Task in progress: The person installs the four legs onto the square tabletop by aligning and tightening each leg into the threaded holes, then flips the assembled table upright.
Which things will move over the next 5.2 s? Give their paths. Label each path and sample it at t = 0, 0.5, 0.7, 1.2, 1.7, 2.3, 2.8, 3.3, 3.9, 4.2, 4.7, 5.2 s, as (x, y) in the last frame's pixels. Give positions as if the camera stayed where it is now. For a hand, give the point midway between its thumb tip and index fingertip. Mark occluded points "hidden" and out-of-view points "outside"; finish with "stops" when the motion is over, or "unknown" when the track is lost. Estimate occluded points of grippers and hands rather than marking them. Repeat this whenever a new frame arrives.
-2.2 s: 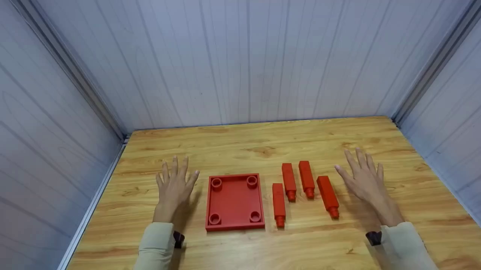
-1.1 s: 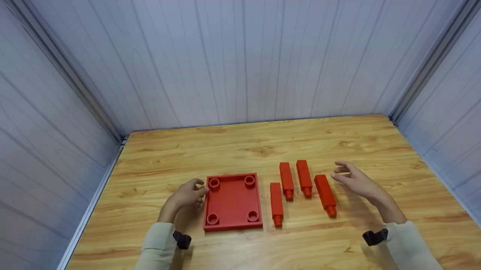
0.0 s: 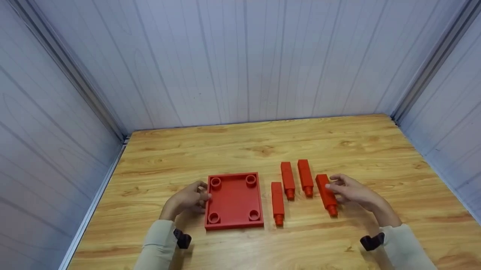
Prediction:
red square table leg: (326, 194) (326, 194) (326, 194) (327, 194) (329, 193) (330, 192) (328, 185) (325, 181) (320, 178) (318, 178) (313, 177) (308, 176)
right hand: (326, 180) (322, 183) (320, 184) (321, 185) (324, 185) (328, 183) (329, 175) (326, 173) (320, 170) (319, 170) (315, 169) (309, 169)

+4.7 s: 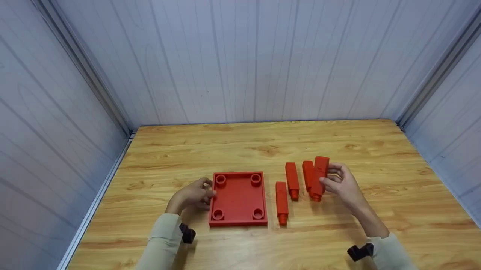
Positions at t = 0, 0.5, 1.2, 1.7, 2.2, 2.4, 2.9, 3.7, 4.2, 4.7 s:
red square table leg: (319, 178) (313, 177) (299, 177) (288, 177) (277, 179) (273, 179) (265, 178) (254, 176) (245, 173) (237, 168)
right hand: (321, 170) (315, 170) (301, 170) (290, 171) (278, 173) (273, 173) (266, 171) (254, 171) (246, 168) (237, 164)

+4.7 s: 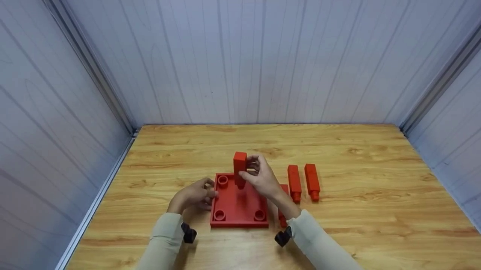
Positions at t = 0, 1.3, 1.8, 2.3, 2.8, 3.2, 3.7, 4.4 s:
red square table leg: (240, 170) (224, 167) stops
right hand: (240, 165) (224, 161) (222, 162) (220, 164) (217, 163) stops

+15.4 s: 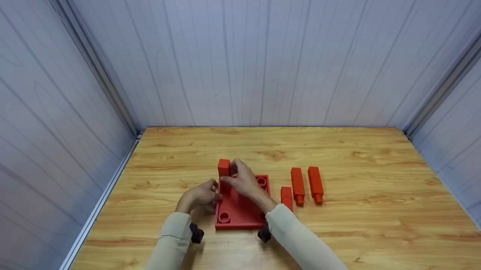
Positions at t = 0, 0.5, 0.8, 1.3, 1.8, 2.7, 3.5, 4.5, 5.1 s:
right hand: (222, 171) (227, 169) (234, 168) (250, 168) (264, 169) (295, 165) (310, 168) (312, 175) (319, 173)

